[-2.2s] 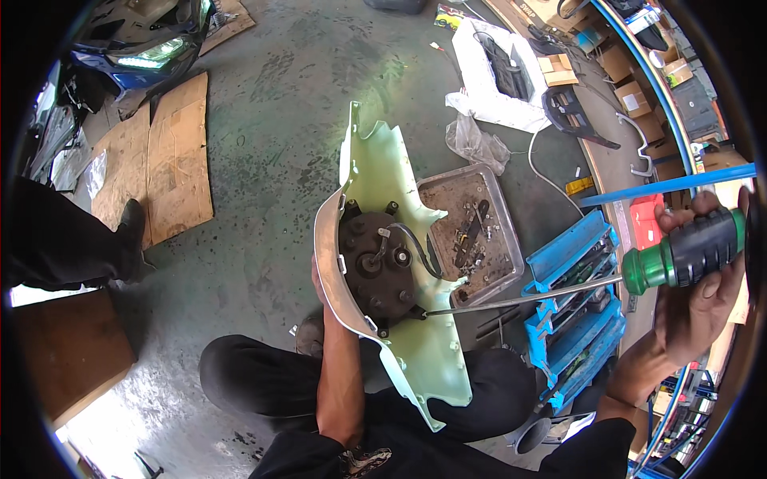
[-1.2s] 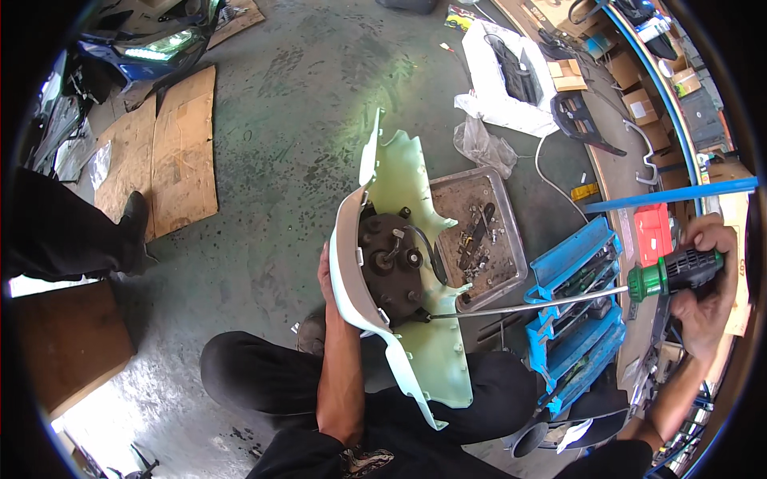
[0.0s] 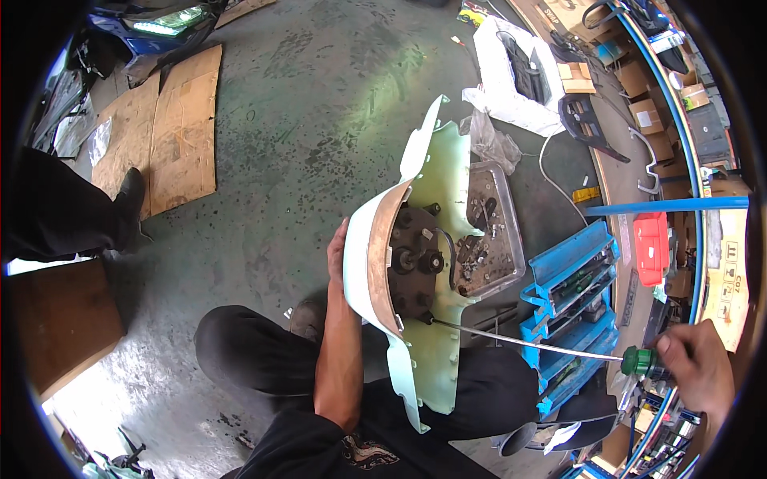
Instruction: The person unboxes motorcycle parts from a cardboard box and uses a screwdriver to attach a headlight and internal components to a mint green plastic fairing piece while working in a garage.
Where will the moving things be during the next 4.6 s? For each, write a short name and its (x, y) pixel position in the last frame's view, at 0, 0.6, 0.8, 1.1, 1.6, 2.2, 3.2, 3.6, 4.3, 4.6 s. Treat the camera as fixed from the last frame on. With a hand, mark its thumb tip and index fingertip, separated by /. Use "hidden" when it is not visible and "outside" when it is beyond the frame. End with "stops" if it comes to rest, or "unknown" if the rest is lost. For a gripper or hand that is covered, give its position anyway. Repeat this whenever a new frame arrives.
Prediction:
mint green plastic fairing with black inner unit: (405, 261) (403, 262) (405, 264) (403, 263) (404, 264) (404, 268) (403, 273) (393, 268) (403, 279) (407, 279)
long screwdriver with green and black handle: (573, 351) (581, 344) (575, 347) (575, 345) (569, 351) (561, 352) (545, 361) (587, 323) (649, 199) (653, 196)
left hand: (341, 222)/(368, 214) (335, 231)/(360, 221) (341, 229)/(364, 221) (340, 230)/(361, 222) (342, 227)/(368, 219) (347, 225)/(374, 219) (350, 232)/(375, 227) (347, 233)/(370, 223) (366, 240)/(397, 232) (364, 238)/(407, 232)
right hand: (654, 373)/(665, 340) (655, 370)/(676, 327) (651, 358)/(669, 332) (648, 371)/(660, 332) (633, 367)/(649, 342) (634, 362)/(647, 326) (597, 390)/(610, 363) (653, 339)/(682, 264) unknown

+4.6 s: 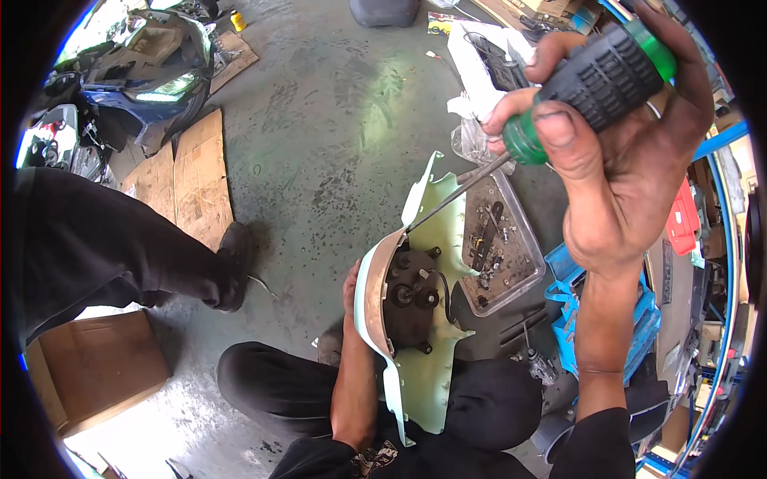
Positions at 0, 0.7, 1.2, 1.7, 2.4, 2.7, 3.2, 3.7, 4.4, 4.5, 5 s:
mint green plastic fairing with black inner unit: (407, 296) (406, 296) (406, 297) (403, 296) hidden hidden hidden (340, 232) (331, 254) (330, 254) (349, 256)
long screwdriver with green and black handle: (527, 139) (476, 103) (459, 157) (555, 156) (559, 181) (554, 172) (569, 210) (612, 253) (574, 264) (562, 255) (571, 251)
right hand: (553, 125)/(649, 11) (483, 127)/outside (493, 145)/outside (584, 144)/(649, 55) (623, 154)/(643, 30) (609, 163)/(631, 21) (653, 241)/(674, 164) (724, 314)/(731, 300) (682, 313)/(690, 277) (669, 322)/(682, 250) (661, 298)/(676, 258)

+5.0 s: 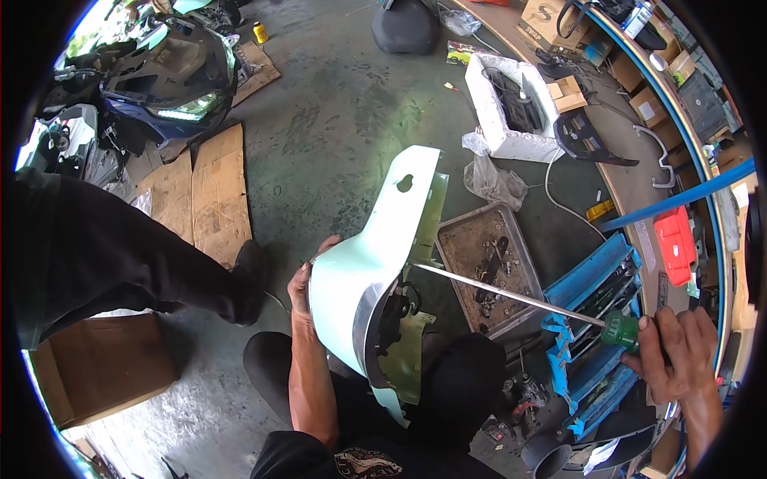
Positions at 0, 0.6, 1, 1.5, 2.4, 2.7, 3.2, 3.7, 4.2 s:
mint green plastic fairing with black inner unit: (372, 291) (375, 286) (373, 287) (376, 284) (385, 281) (392, 285) stops
long screwdriver with green and black handle: (557, 309) (558, 305) (550, 309) (544, 307) (561, 306) (562, 308) (544, 311) (538, 319) (529, 333)
left hand: (307, 265)/(339, 238) (314, 260)/(345, 237) (312, 260)/(343, 238) (315, 258)/(345, 239) (322, 257)/(351, 238) (332, 262)/(360, 239) (329, 262)/(357, 241) (334, 265)/(361, 241) (321, 261)/(357, 241)
right hand: (628, 349)/(641, 321) (632, 340)/(625, 324) (617, 334)/(611, 308) (609, 335)/(602, 306) (610, 345)/(603, 311) (621, 347)/(605, 327) (600, 354)/(586, 331) (587, 366)/(582, 338) (588, 360)/(575, 353)

